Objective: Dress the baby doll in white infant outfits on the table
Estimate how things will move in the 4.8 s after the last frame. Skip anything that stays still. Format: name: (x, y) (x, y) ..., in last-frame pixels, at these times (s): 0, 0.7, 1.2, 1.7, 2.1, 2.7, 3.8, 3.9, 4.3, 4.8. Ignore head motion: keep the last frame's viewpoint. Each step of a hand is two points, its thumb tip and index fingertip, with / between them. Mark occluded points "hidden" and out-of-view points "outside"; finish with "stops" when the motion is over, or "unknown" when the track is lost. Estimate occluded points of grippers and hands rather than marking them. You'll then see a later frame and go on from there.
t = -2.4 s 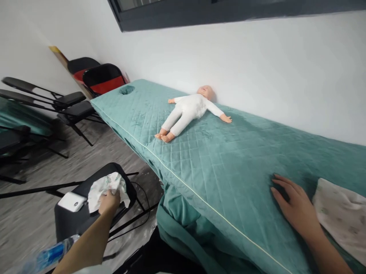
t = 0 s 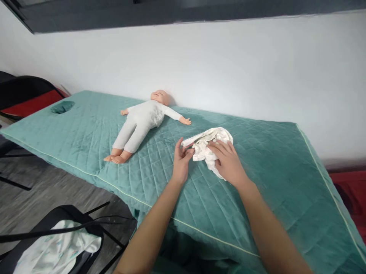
white long-sleeved baby shirt: (207, 149) (213, 161) (215, 158) (216, 160) (212, 159) (201, 161) (205, 161) (207, 162) (232, 146) (240, 161)
white patterned baby pants: (222, 139) (231, 149) (254, 162) (245, 176) (297, 205) (316, 215) stops
left hand: (194, 150)/(183, 138) (196, 152)/(186, 141) (198, 154)/(195, 150) (203, 151)/(206, 146) (188, 143)/(190, 139) (173, 158)/(176, 155) (199, 155)/(201, 153) (199, 147)/(200, 146) (224, 141)/(223, 119) (210, 149)/(227, 133)
right hand: (221, 158)/(207, 146) (234, 150)/(232, 141) (255, 143)/(261, 133) (241, 178)/(242, 168) (301, 199)/(306, 194) (230, 175)/(232, 162) (211, 163)/(211, 157) (212, 161)/(212, 158) (250, 130)/(234, 122) (271, 146)/(251, 130)

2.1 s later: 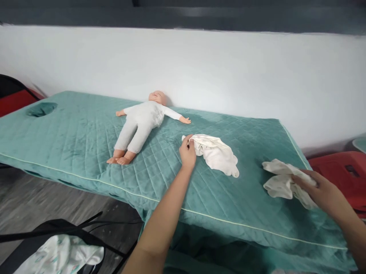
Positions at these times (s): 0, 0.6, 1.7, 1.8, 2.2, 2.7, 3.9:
white long-sleeved baby shirt: (215, 153) (207, 155) (207, 156) (211, 157) (242, 141) (249, 154) (218, 160)
white patterned baby pants: (288, 183) (302, 188) stops
left hand: (193, 139)/(194, 135) (181, 154)/(183, 151) (204, 149)/(205, 148) (206, 141)/(205, 140) (241, 128)/(239, 111) (223, 138)/(236, 124) (208, 148)/(210, 144)
right hand: (290, 178)/(293, 174) (234, 164)/(233, 153) (215, 156)/(214, 151) (216, 153)/(216, 151) (257, 120)/(243, 114) (274, 131)/(256, 121) (226, 152)/(224, 143)

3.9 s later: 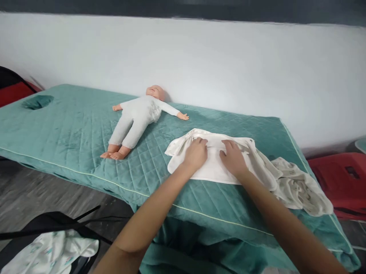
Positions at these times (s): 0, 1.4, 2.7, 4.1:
white long-sleeved baby shirt: (214, 158) (218, 147) (218, 145) (213, 144)
left hand: (204, 146)/(207, 141) (206, 132)/(202, 127) (205, 127)/(201, 125) (165, 123)/(163, 120)
right hand: (223, 150)/(221, 141) (223, 132)/(226, 127) (223, 132)/(228, 126) (222, 134)/(221, 130)

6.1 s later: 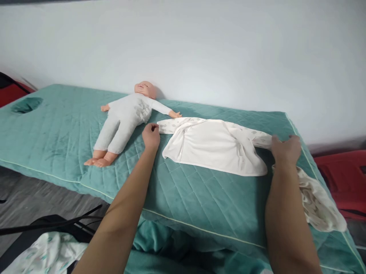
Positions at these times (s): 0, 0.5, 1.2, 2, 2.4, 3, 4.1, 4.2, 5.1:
left hand: (155, 129)/(159, 127) (156, 130)/(159, 127) (155, 130)/(159, 127) (156, 130)/(159, 128) (156, 130)/(159, 128) (156, 130)/(159, 128) (172, 134)/(171, 137) (169, 133)/(169, 137) (176, 138)/(177, 134)
right hand: (273, 138)/(287, 135) (276, 141)/(278, 129) (241, 136)/(246, 131) (235, 137)/(238, 132) (246, 135)/(243, 130) (242, 136)/(239, 128) (189, 127)/(195, 119) (188, 123)/(195, 116) (199, 122)/(199, 118)

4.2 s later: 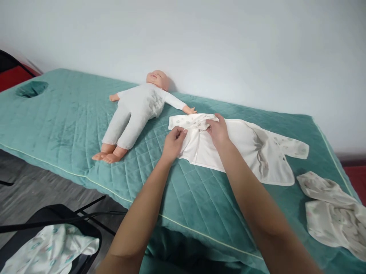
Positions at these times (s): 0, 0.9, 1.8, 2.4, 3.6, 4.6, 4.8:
white long-sleeved baby shirt: (234, 148) (236, 149) (236, 149) (237, 148) hidden (226, 153) (226, 153)
left hand: (186, 131)/(185, 134) (195, 137)/(195, 132) (199, 146)/(197, 146) (198, 146)/(196, 146) (92, 239)/(89, 233) (121, 101)/(128, 113) (120, 99)/(135, 115)
right hand: (207, 121)/(214, 114) (219, 120)/(218, 116) (210, 123)/(212, 117) (214, 120)/(218, 114) unknown

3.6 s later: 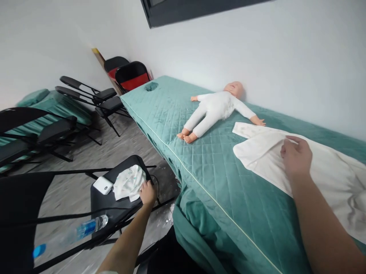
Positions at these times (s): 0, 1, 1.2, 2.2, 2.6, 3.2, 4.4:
white long-sleeved baby shirt: hidden (288, 176) (288, 176) (288, 176) (282, 171) (278, 166) (291, 170)
baby doll: (217, 107) (214, 106) (215, 106) (316, 170) (318, 169) (329, 176) (332, 173)
left hand: (153, 185)/(152, 181) (202, 100)/(202, 110) (203, 99)/(208, 113) (313, 160)/(304, 165) (273, 149)/(270, 146) (259, 132)/(258, 135) (272, 141)/(266, 144)

